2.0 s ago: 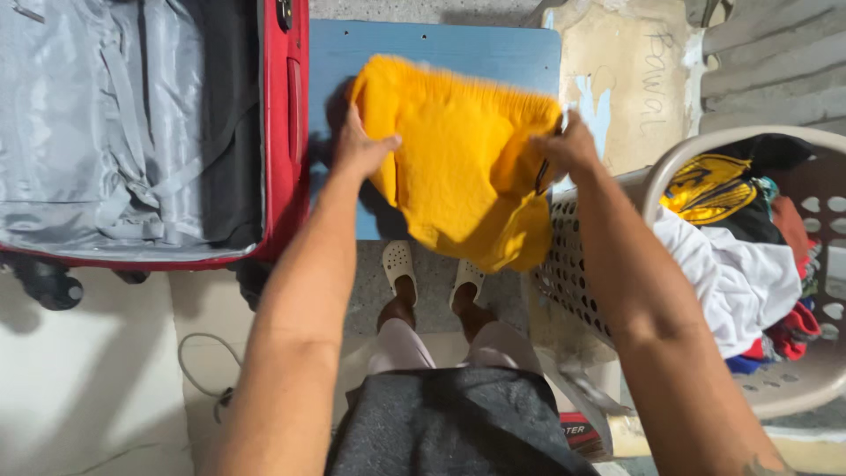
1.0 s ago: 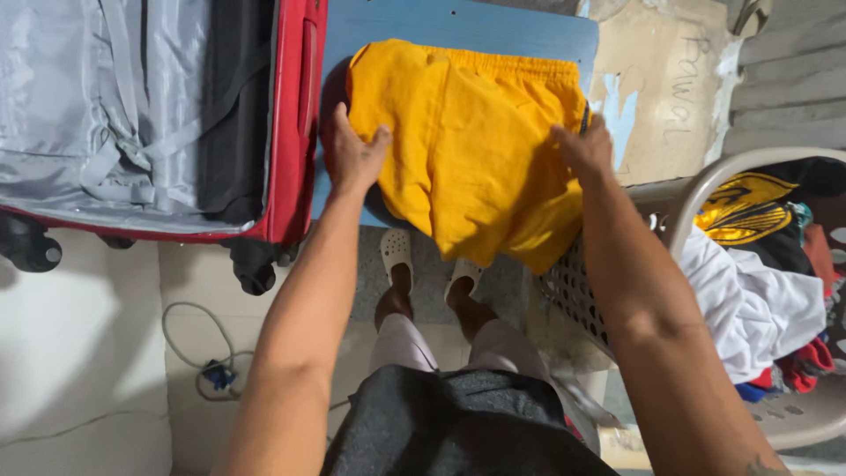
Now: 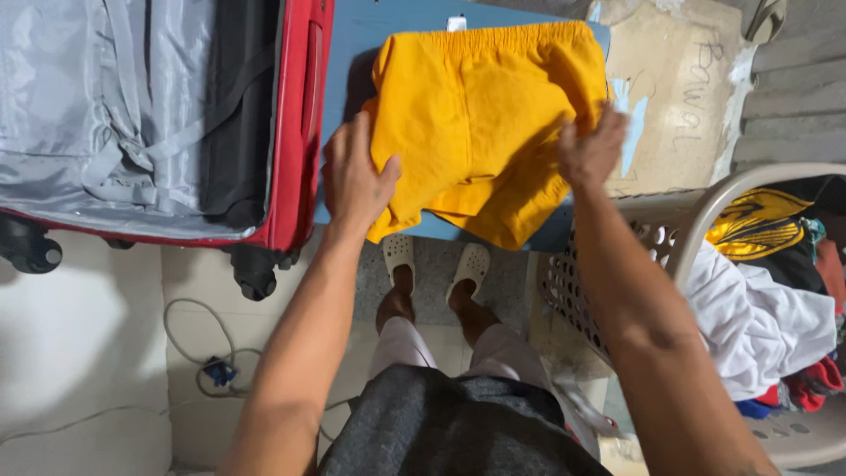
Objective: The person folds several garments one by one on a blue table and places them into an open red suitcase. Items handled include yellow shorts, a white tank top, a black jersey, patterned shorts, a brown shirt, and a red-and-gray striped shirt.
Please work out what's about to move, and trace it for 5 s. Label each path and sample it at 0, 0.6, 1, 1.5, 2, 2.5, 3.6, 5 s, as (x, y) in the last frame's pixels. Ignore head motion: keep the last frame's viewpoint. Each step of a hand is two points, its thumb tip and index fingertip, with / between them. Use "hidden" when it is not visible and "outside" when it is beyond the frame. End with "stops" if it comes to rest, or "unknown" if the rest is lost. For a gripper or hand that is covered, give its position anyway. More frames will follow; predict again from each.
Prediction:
yellow shorts: (486, 126) (479, 127) (476, 124) (459, 125) (471, 142) (481, 131) (462, 158) (471, 170)
left hand: (397, 163)/(361, 110) (403, 152)/(393, 136) (359, 174)/(357, 174) (376, 173)/(340, 152) (380, 139)/(369, 136) (408, 176)/(394, 140) (369, 100)/(356, 99) (481, 59)/(477, 49)
right hand: (567, 121)/(607, 95) (492, 170)/(502, 147) (427, 130)/(430, 129) (490, 161)/(517, 135) (546, 172)/(570, 149) (503, 191)/(503, 161) (552, 129)/(571, 115) (484, 72)/(498, 57)

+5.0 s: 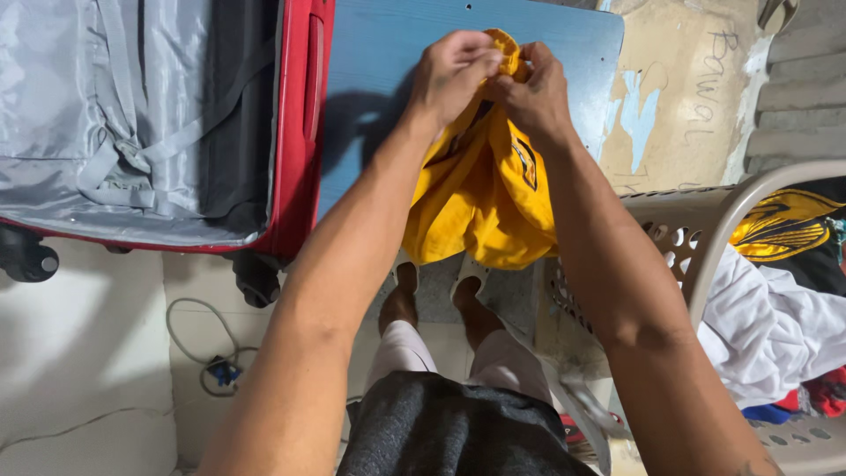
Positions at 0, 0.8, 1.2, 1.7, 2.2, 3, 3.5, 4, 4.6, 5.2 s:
yellow shorts: (482, 178) (501, 139) (505, 69) (494, 85) (506, 108) (511, 106) (477, 99) (477, 125) (462, 149) (476, 138)
left hand: (492, 64)/(488, 53) (454, 182)/(435, 138) (395, 72)/(408, 25) (394, 161)/(394, 149) (404, 48)/(403, 51) (414, 51)/(408, 52) (391, 160)/(388, 152) (362, 155)/(347, 144) (387, 178)/(362, 147) (440, 164)/(432, 118)
right hand: (495, 77)/(510, 61) (588, 29)/outside (673, 57)/(681, 60) (614, 144)/(607, 154) (617, 172)/(619, 168) (457, 106)/(462, 79) (581, 18)/(572, 26) (419, 199)/(409, 196) (526, 141)/(533, 119) (588, 121)/(611, 123)

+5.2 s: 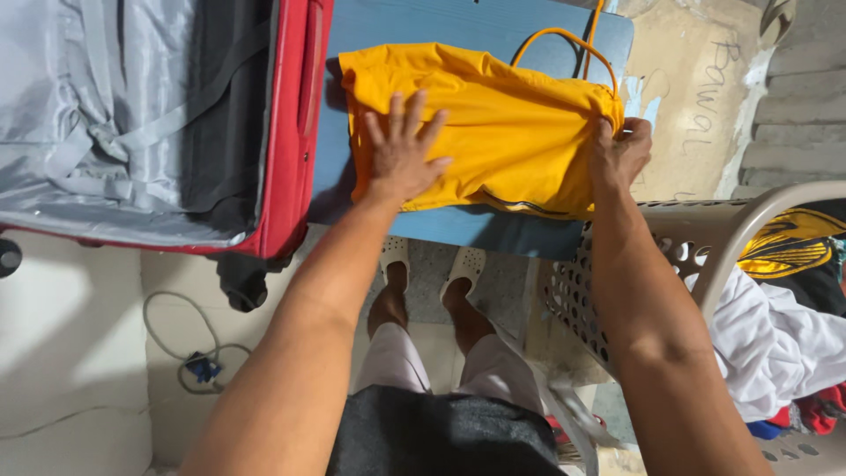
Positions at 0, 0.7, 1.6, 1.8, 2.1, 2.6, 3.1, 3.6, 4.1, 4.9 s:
yellow shorts: (482, 132) (467, 109) (494, 113) (488, 114) (488, 133) (508, 112) (494, 66) (482, 140) (387, 96) outside
left hand: (443, 158)/(438, 109) (426, 161)/(434, 101) (428, 242)/(461, 196) (426, 253)/(447, 202) (418, 233)/(431, 222) (451, 124)/(433, 85) (454, 81)/(400, 67) (440, 146)/(436, 129) (340, 101)/(327, 62) outside
right hand: (599, 122)/(621, 125) (551, 154)/(588, 151) (533, 190)/(581, 162) (495, 242)/(509, 189) (514, 248)/(500, 228) (574, 137)/(590, 103) (528, 97)/(551, 84) (521, 154)/(517, 143) (461, 106)/(456, 71) outside

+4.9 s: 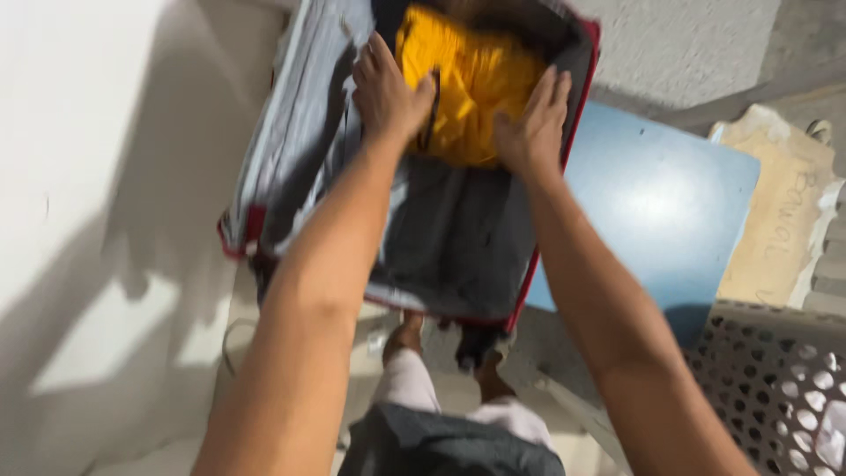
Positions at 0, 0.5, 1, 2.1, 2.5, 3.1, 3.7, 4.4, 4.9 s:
yellow shorts: (469, 90) (474, 89) (476, 82) (623, 261) stops
white tank top: (833, 430) (833, 430) (833, 430) (833, 430) (833, 430) (832, 414) outside (697, 345) (694, 345)
left hand: (430, 85)/(380, 36) (448, 153)/(442, 97) (441, 143)/(450, 105) (753, 380)/(784, 344) outside outside outside (645, 353)/(618, 320) (729, 379)/(727, 354)
right hand: (500, 107)/(553, 60) (471, 148)/(501, 123) (487, 157)/(499, 126) (777, 378)/(816, 353) outside outside outside outside outside/(843, 414)

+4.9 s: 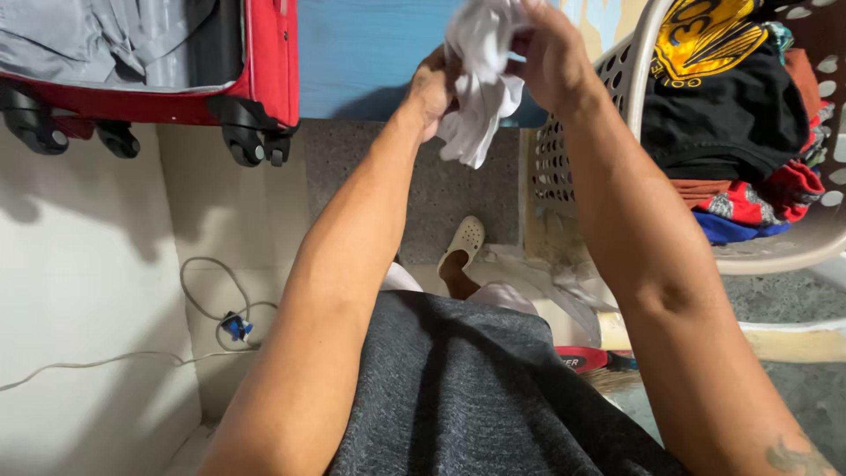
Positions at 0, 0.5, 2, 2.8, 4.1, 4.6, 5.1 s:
white tank top: (481, 77) (449, 47) (427, 56) (434, 89) (442, 18) (439, 31) (442, 25)
left hand: (463, 61)/(470, 48) (383, 14)/(383, 28) unknown
right hand: (521, 14)/(496, 9) outside/(535, 1) (497, 104)/(499, 102) (465, 82)/(483, 67) outside (521, 27)/(541, 30) (542, 5)/(525, 15)

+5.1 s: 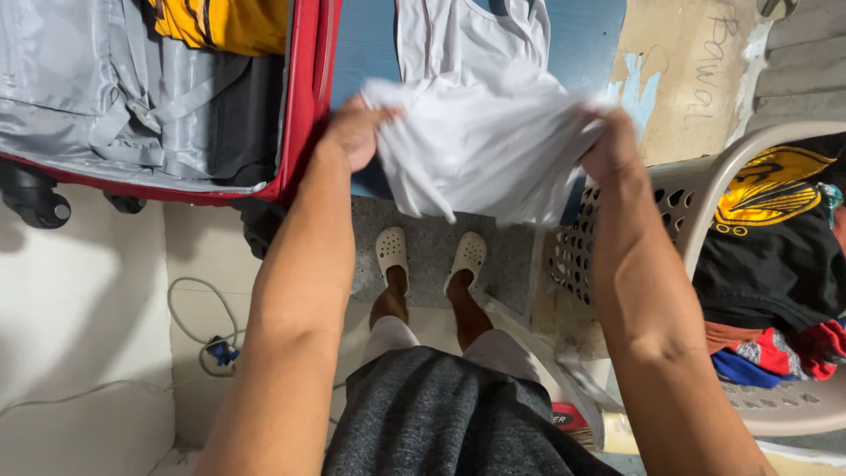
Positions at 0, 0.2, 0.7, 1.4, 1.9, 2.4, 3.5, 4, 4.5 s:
white tank top: (478, 126) (482, 121) (550, 60) (490, 130) (515, 111) (490, 123) hidden (465, 83) (451, 129)
left hand: (404, 112)/(396, 96) (383, 65)/(388, 50) (332, 11)/outside (355, 64)/(327, 26) (302, 65)/(285, 17) (458, 40)/(440, 36) unknown
right hand: (587, 114)/(567, 116) (612, 90)/(605, 90) (793, 49)/outside (674, 98)/(676, 64) (753, 125)/(783, 90) (572, 89)/(569, 94) unknown

